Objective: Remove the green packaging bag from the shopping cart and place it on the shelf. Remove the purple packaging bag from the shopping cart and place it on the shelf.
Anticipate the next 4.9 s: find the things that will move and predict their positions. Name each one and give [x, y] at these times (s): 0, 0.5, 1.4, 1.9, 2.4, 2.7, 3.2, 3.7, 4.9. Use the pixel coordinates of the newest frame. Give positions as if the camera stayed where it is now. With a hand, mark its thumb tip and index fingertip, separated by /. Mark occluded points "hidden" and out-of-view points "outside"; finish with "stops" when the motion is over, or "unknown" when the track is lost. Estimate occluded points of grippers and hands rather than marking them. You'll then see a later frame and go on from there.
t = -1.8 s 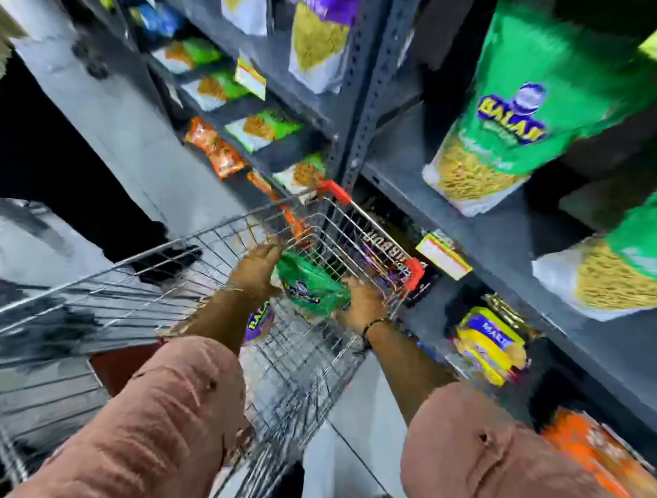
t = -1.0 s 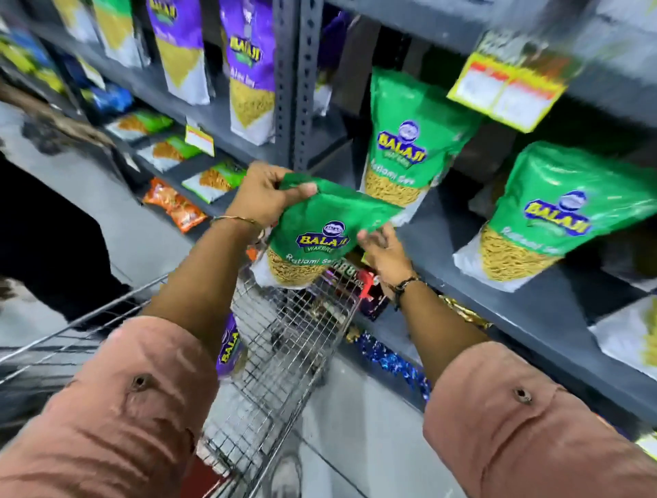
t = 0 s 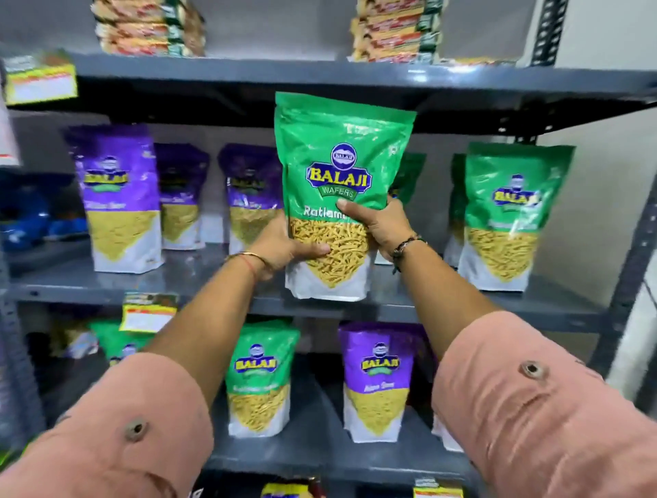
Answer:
green Balaji Ratlami Sev bag: [338, 199] [399, 215] stops
purple Balaji Aloo Sev bag: outside outside outside outside outside outside outside outside [212, 199]
left hand: [326, 255]/[319, 221] [392, 264]/[381, 238] [397, 271]/[376, 239] [317, 216]/[290, 200] [10, 360]/outside outside outside outside [202, 226]/[191, 206]
right hand: [332, 201]/[357, 195] [401, 269]/[416, 245] [399, 265]/[416, 244] [351, 211]/[377, 186] [55, 378]/[79, 346] outside outside outside [210, 218]/[224, 198]

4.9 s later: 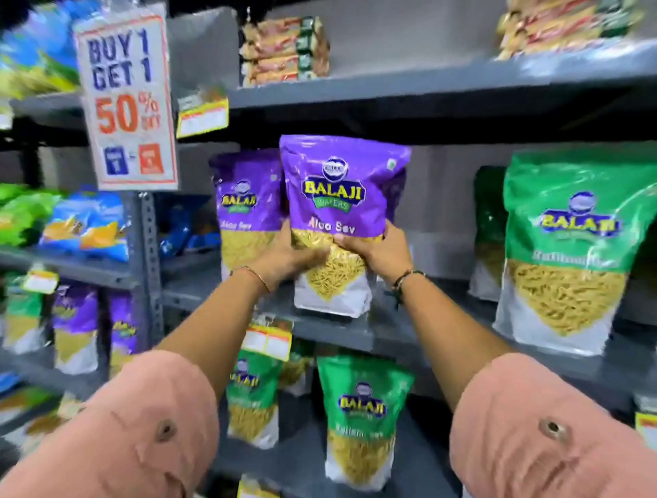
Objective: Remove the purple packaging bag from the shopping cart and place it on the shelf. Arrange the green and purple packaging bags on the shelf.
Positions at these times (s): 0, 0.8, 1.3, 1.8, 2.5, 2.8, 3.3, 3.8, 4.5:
green Balaji Ratlami Sev bag: [573, 253] [573, 253] [573, 253] [573, 253] [563, 248] [547, 246] [547, 244] [542, 242] [549, 242]
purple Balaji Aloo Sev bag: [338, 224] [345, 237] [341, 235] [347, 235] stops
left hand: [327, 252]/[316, 230] [347, 284]/[323, 245] [331, 293]/[322, 260] [345, 282]/[321, 249] [560, 323]/[508, 278] [539, 326]/[507, 286] [552, 325]/[509, 282] [547, 324]/[507, 287] [563, 331]/[507, 287]
right hand: [336, 244]/[350, 223] [375, 197]/[377, 201] [341, 285]/[356, 264] [346, 282]/[365, 263] [582, 309]/[654, 274] [560, 325]/[588, 300] outside outside outside

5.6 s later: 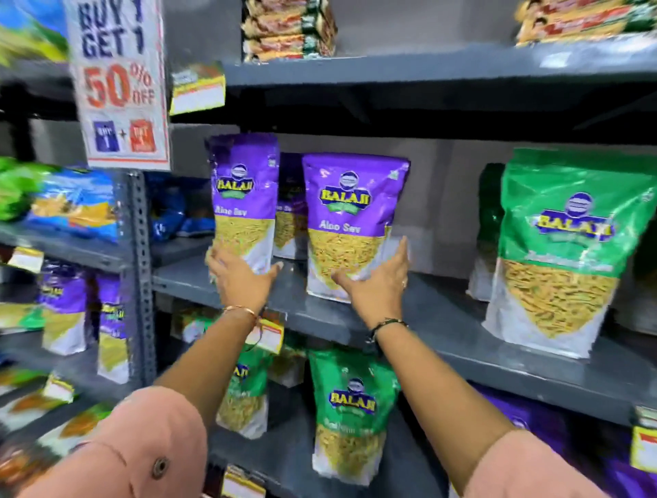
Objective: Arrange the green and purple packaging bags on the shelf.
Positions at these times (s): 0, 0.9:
left hand: [281, 266]/[219, 241] [261, 267]/[208, 232]
right hand: [330, 272]/[403, 240] [309, 276]/[373, 241]

